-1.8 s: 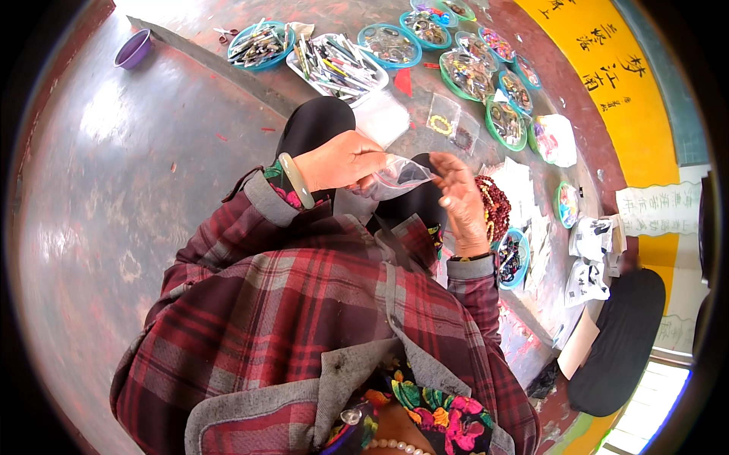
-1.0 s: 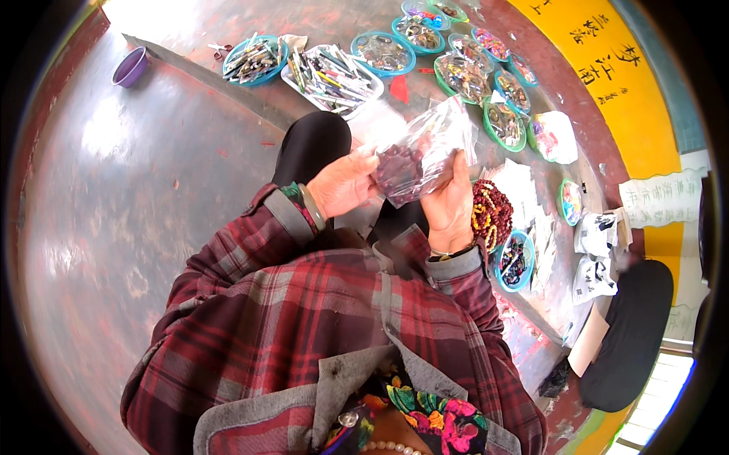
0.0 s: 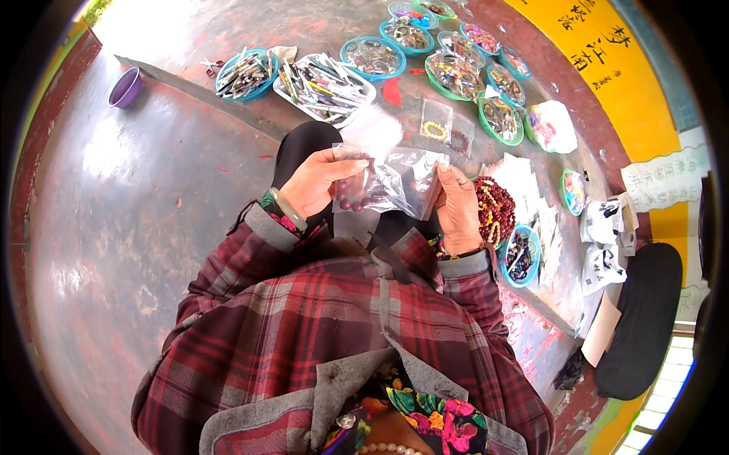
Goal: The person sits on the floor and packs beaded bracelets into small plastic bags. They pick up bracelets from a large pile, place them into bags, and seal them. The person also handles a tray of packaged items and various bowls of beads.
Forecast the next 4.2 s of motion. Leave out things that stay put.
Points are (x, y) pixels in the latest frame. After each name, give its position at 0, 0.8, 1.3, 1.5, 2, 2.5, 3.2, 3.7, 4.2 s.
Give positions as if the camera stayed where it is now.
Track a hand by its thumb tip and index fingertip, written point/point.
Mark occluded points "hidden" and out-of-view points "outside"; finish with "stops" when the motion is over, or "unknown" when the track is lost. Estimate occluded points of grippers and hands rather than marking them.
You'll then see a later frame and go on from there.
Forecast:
clear zip bag with dark bead bracelet: (388, 181) (394, 189) (399, 180) (399, 180) (389, 174) (400, 188) (388, 196) (388, 184) (394, 186)
left hand: (355, 163)/(367, 163) (369, 168)/(384, 169) (375, 160)/(378, 157) (382, 163)/(389, 160) (387, 170)/(385, 156) (383, 145)/(395, 141) (370, 153)/(384, 157) (383, 182)/(390, 173) (389, 174)/(396, 158)
right hand: (449, 169)/(434, 163) (438, 173)/(432, 179) (434, 174)/(427, 177) (439, 175)/(432, 180) (421, 178)/(432, 156) (413, 182)/(412, 161) (428, 168)/(414, 166) (414, 185)/(419, 158) (410, 191)/(402, 179)

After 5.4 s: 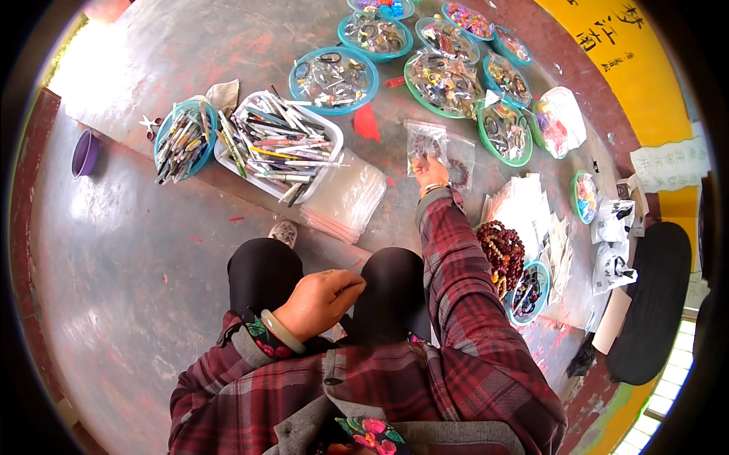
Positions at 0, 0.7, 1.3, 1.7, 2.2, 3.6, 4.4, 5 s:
clear plastic zip bag: hidden hidden hidden hidden hidden (368, 340) (370, 319) (360, 313)
left hand: (358, 291)/(359, 285) (356, 278)/(354, 277) (362, 281)/(355, 276) (342, 276)/(335, 274) (353, 278)/(347, 275) (320, 334)/(328, 329) (313, 320)/(324, 319) (295, 313)/(310, 313)
right hand: (429, 154)/(427, 155) (436, 198)/(433, 200) (533, 290)/(532, 287) (532, 249)/(537, 253) (546, 241)/(546, 239) (437, 326)/(430, 317) (471, 297)/(450, 277) (426, 313)/(426, 307)

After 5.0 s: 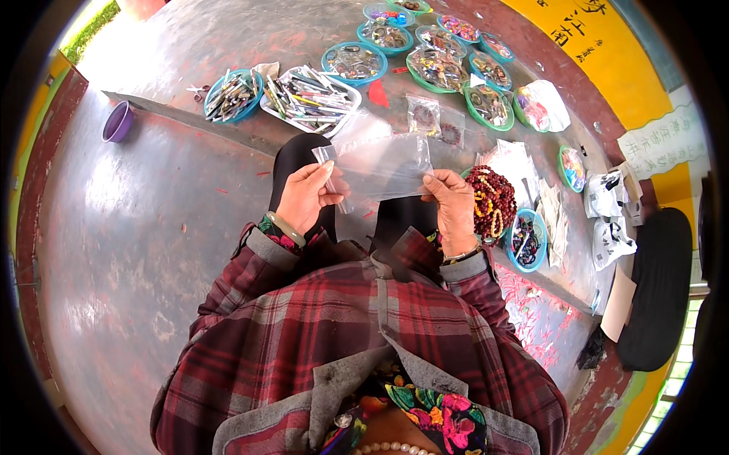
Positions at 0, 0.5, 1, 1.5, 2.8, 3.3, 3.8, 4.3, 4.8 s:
clear plastic zip bag: (376, 171) (383, 177) (397, 181) (401, 183) (374, 182) (367, 183) (367, 173) (365, 176) (368, 180)
left hand: (326, 164)/(337, 172) (333, 167)/(343, 177) (349, 179)/(354, 184) (352, 179)/(357, 185) (355, 185)/(355, 183) (346, 180)/(344, 172) (364, 155)/(363, 153) stops
right hand: (428, 177)/(428, 175) (448, 163)/(432, 166) (442, 166)/(434, 172) (449, 164)/(446, 167) (395, 186)/(397, 186) (398, 191)/(403, 190) (445, 186)/(448, 189) (479, 204)/(489, 205) (508, 196)/(510, 201)

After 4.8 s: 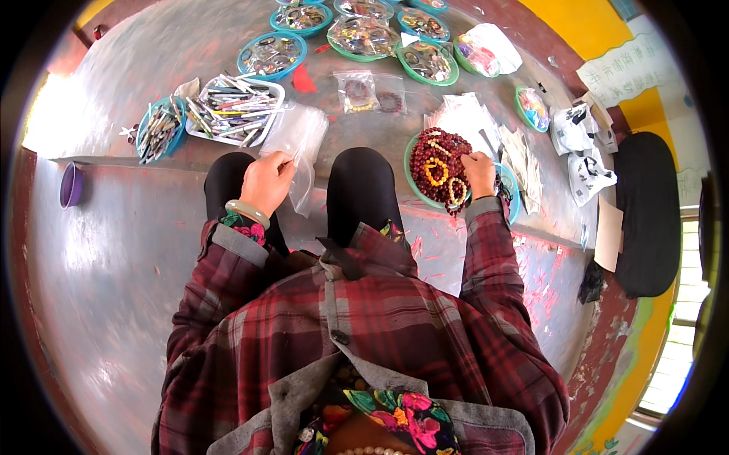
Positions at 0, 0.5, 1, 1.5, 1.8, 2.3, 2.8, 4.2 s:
clear plastic zip bag: (301, 184) (303, 187) (305, 193) (311, 191) (308, 188) (304, 152) (313, 153) (320, 218)
dark red bead bracelet: hidden (414, 139) (328, 171) (315, 177) (307, 196) (304, 193) (301, 190) (294, 238)
left hand: (292, 163)/(289, 162) (297, 163)/(292, 163) (302, 161)/(296, 166) (303, 162)/(303, 166) (299, 157)/(302, 164) (273, 139)/(279, 142) (267, 177)/(286, 172) (282, 220)/(292, 208)
right hand: (464, 156)/(467, 159) (432, 135)/(427, 134) (339, 163)/(337, 166) (320, 173)/(323, 179) (324, 165)/(324, 163) (313, 189)/(319, 161) (324, 183)/(311, 175) (352, 158)/(345, 157)

